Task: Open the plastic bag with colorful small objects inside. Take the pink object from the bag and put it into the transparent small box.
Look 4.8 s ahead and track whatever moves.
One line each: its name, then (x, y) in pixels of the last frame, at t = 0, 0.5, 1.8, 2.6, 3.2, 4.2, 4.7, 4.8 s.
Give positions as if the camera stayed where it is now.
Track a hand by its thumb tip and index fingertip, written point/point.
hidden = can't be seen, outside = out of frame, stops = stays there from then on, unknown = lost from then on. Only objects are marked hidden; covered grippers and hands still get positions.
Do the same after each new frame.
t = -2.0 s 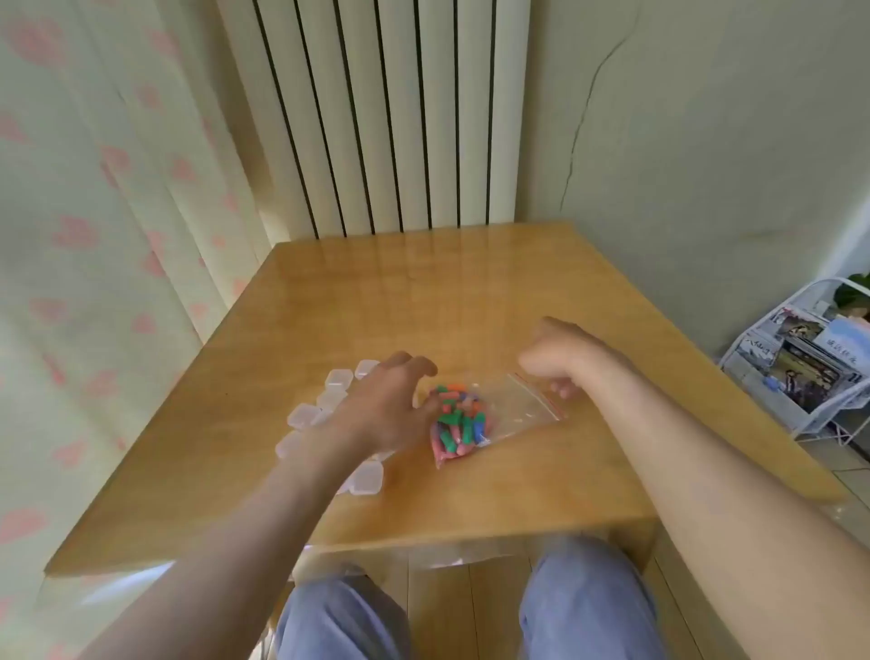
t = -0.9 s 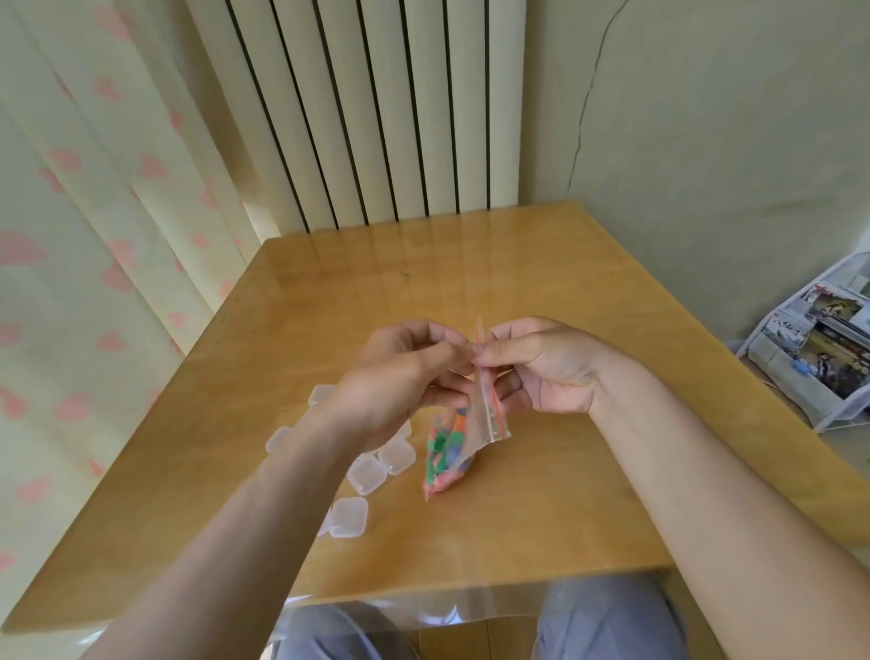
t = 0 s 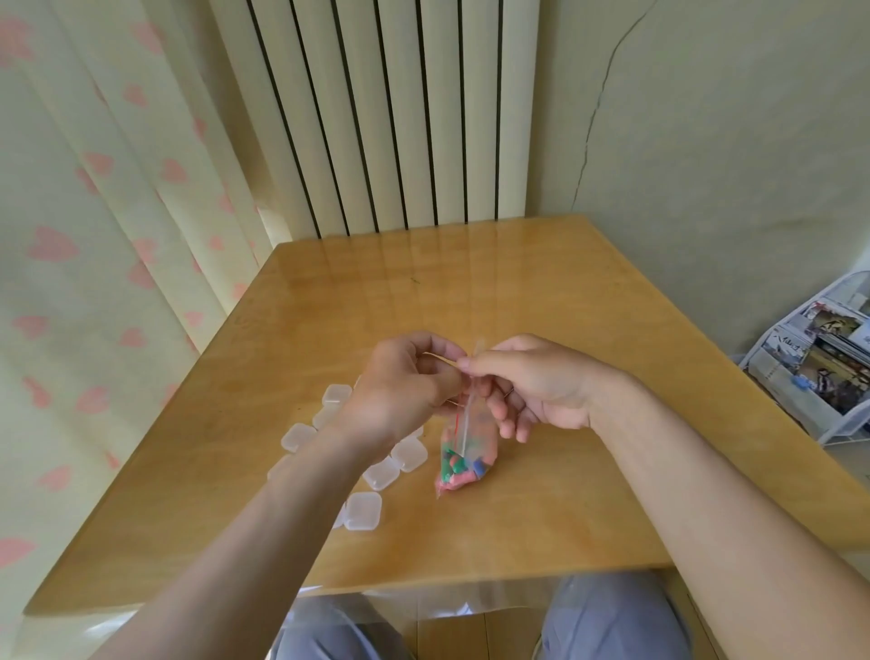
clear zip bag of colorful earplugs: (466, 435) (471, 436) (455, 369) (503, 387) (497, 399) stops
small transparent hinged box: (409, 455) (409, 455) (409, 455) (409, 455) (412, 452) (450, 360) (488, 345) (486, 345)
left hand: (458, 382)/(460, 366) (483, 386)/(474, 379) (474, 287)/(480, 282) (482, 441)/(470, 346) (429, 463)/(424, 418) (466, 377)/(453, 347) (478, 361)/(478, 339) (481, 363)/(476, 343)
right hand: (456, 371)/(476, 394) (486, 385)/(484, 390) (500, 360)/(480, 353) (538, 391)/(522, 371) (533, 311)/(507, 289) (485, 338)/(462, 328) (496, 341)/(483, 336) (489, 348)/(480, 340)

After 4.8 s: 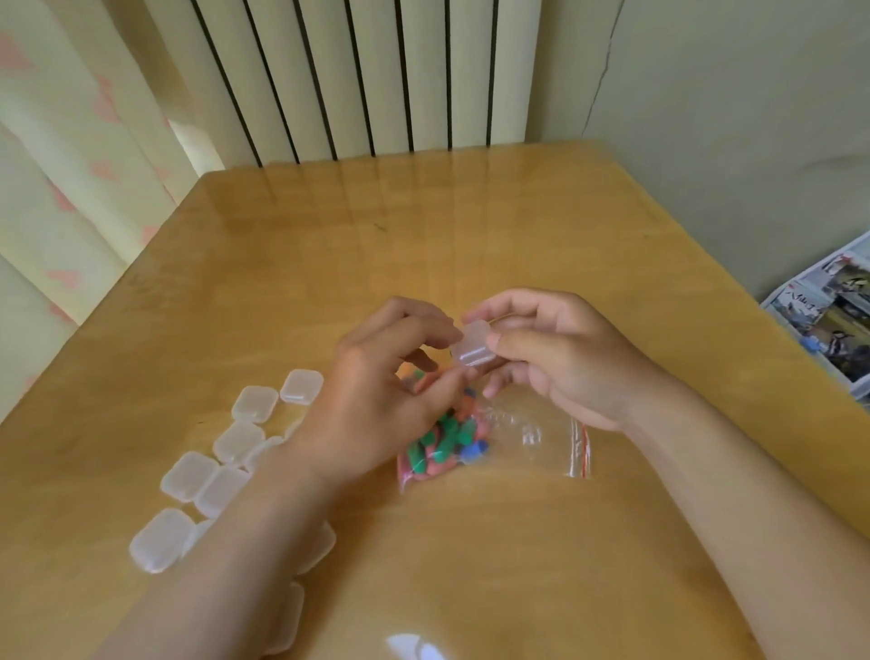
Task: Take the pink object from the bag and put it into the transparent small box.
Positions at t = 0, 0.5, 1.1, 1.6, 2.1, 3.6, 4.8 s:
clear zip bag of colorful earplugs: (489, 438) (489, 438) (489, 438) (489, 438) (489, 438) (471, 435) (494, 425)
small transparent hinged box: (474, 344) (472, 346) (474, 346) (468, 368) (430, 356) (443, 380) (440, 373)
left hand: (465, 368)/(458, 336) (470, 369)/(460, 340) (450, 350)/(455, 349) (462, 381)/(458, 363) (399, 326)/(427, 321) (419, 354)/(441, 323) (420, 349)/(441, 319)
right hand: (479, 344)/(465, 328) (490, 364)/(463, 321) (483, 359)/(476, 334) (479, 383)/(466, 370) (505, 381)/(472, 321) (485, 422)/(488, 439) (553, 358)/(546, 346)

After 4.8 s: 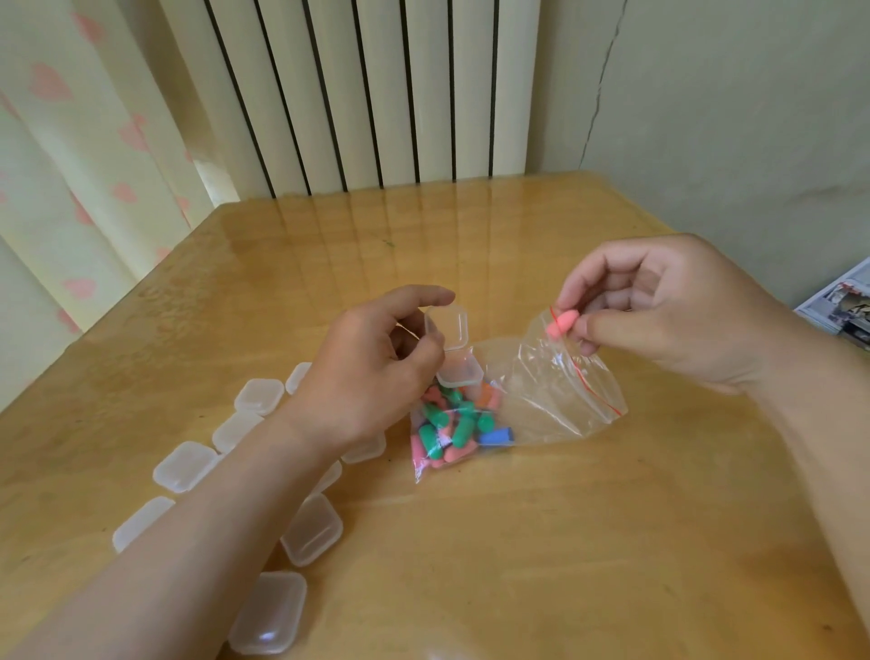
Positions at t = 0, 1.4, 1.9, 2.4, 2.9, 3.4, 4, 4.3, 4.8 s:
clear zip bag of colorful earplugs: (514, 397) (514, 401) (495, 413) (492, 416) (504, 399) (479, 419) stops
small transparent hinged box: (454, 354) (454, 355) (450, 371) (462, 366) (447, 347) (456, 348) (471, 343) (478, 342) (470, 335)
pink foam earplug: (561, 324) (458, 360) (457, 367) (467, 363) (455, 341) (462, 345) (464, 348) (465, 349) hidden
pink foam earplug: hidden hidden hidden hidden (540, 351) (541, 324) (482, 355) (475, 361) (471, 339)
left hand: (433, 330)/(454, 298) (463, 364)/(465, 305) (461, 375)/(461, 311) (465, 362)/(467, 331) (449, 338)/(449, 307) (456, 344)/(456, 333) (467, 355)/(469, 335) (461, 350)/(475, 335) (455, 322)/(471, 324)
right hand: (572, 332)/(565, 312) (566, 320)/(544, 317) (504, 399)/(506, 406) (515, 386)/(509, 401) (548, 353)/(553, 349) (538, 334)/(561, 323) (488, 358)/(484, 352) (481, 363)/(475, 353) (491, 362)/(492, 316)

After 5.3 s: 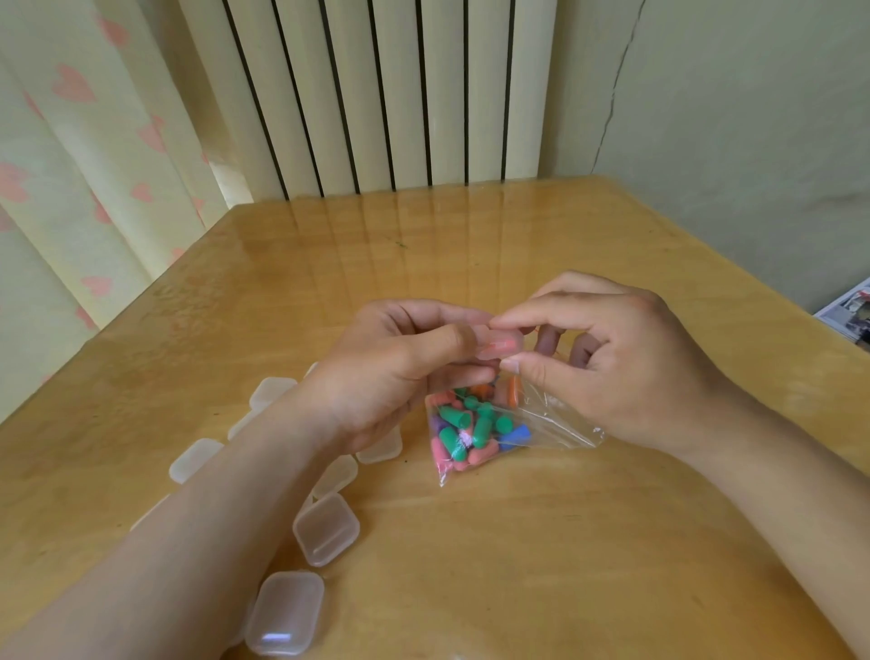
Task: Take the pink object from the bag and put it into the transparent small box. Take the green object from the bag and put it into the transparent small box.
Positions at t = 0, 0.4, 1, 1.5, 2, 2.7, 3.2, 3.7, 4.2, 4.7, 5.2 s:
small transparent hinged box: (496, 342) (503, 334) (499, 341) (410, 325) (412, 346) (405, 349) (398, 352) (398, 352) hidden hidden hidden
small transparent hinged box: hidden hidden hidden (237, 602) (237, 602) (237, 602) (237, 602) (238, 585) (431, 336) (490, 323) (511, 331)
pink foam earplug: (500, 346) (505, 338) (502, 342) (413, 327) (414, 348) (406, 352) (399, 356) (399, 356) hidden hidden hidden
left hand: (493, 346)/(507, 337) (505, 352)/(485, 322) (495, 352)/(479, 333) (413, 328)/(400, 317) (403, 353)/(408, 342) (389, 314)/(416, 305) (326, 271)/(361, 276) (238, 635)/(287, 567) (457, 361)/(462, 316) (513, 343)/(507, 288) (515, 360)/(514, 290)
right hand: (508, 364)/(488, 329) (509, 356)/(491, 328) (503, 359)/(488, 334) (509, 348)/(490, 316) (512, 353)/(489, 324) (406, 453)/(401, 448) (415, 453)/(404, 445) (424, 451)/(410, 450) (493, 355)/(475, 358) (533, 331)/(518, 310) (525, 350)/(510, 294)

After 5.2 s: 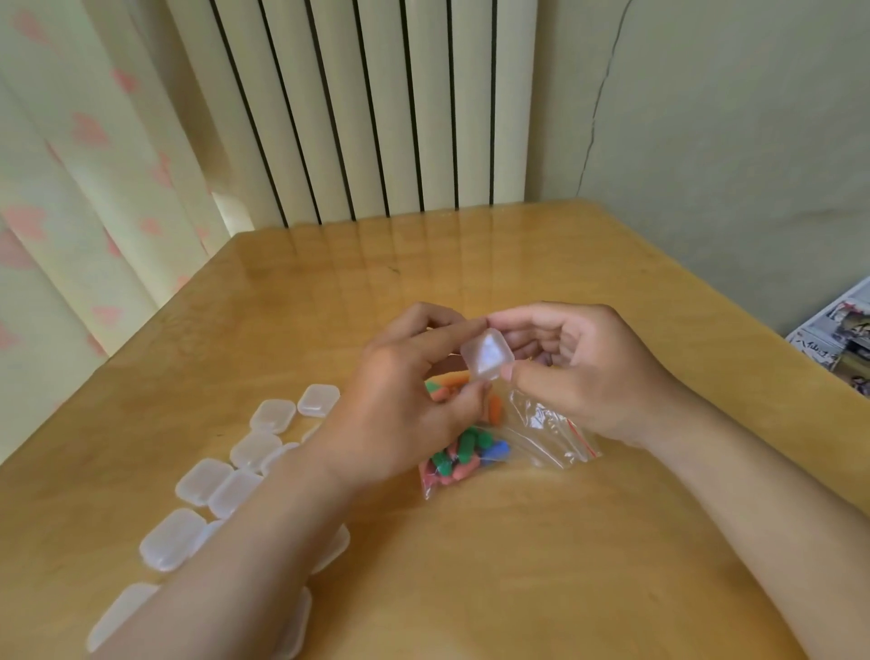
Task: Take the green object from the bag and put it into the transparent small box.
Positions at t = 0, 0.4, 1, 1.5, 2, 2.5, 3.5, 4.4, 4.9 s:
clear zip bag of colorful earplugs: (500, 435) (500, 435) (500, 435) (498, 430) (488, 433) (482, 431) (495, 436) (484, 426) (483, 433)
small transparent hinged box: (487, 354) (484, 353) (454, 352) (447, 369) (456, 373) (455, 373) (485, 373) (426, 359) (415, 358)
pale pink foam earplug: (482, 409) (482, 409) (482, 409) (482, 409) hidden hidden (481, 366) hidden hidden
left hand: (488, 380)/(487, 317) (483, 374)/(484, 327) (425, 316)/(438, 315) (439, 352)/(432, 348) (438, 375)/(457, 359) (438, 377)/(455, 360) (470, 370)/(479, 342) (433, 366)/(424, 347) (418, 364)/(410, 352)
right hand: (497, 371)/(482, 321) (493, 370)/(474, 329) (516, 363)/(491, 332) (518, 387)/(531, 416) (484, 403)/(474, 401) (502, 404)/(501, 414) (481, 366)/(480, 352) (502, 376)/(531, 429) (494, 398)/(483, 424)

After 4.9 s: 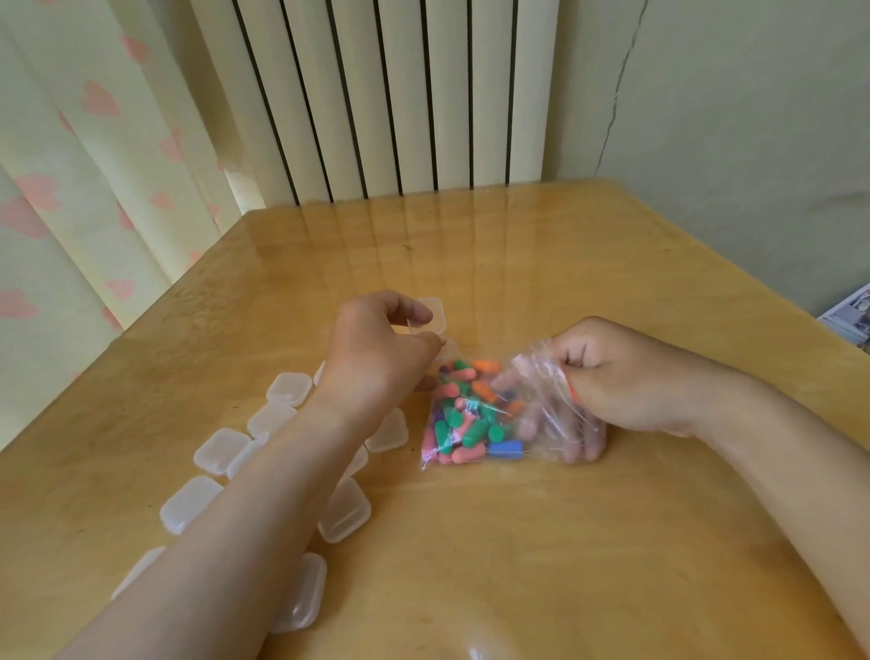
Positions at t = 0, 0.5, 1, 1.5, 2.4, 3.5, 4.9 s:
clear zip bag of colorful earplugs: (506, 408) (493, 412) (488, 420) (486, 418) (487, 425) (491, 419) (505, 417)
right hand: (517, 372)/(505, 399) (491, 412)/(498, 418) (481, 420)/(515, 418) (484, 417)/(474, 423) (489, 435)/(497, 433) (498, 404)/(511, 419) (505, 413)/(484, 415)

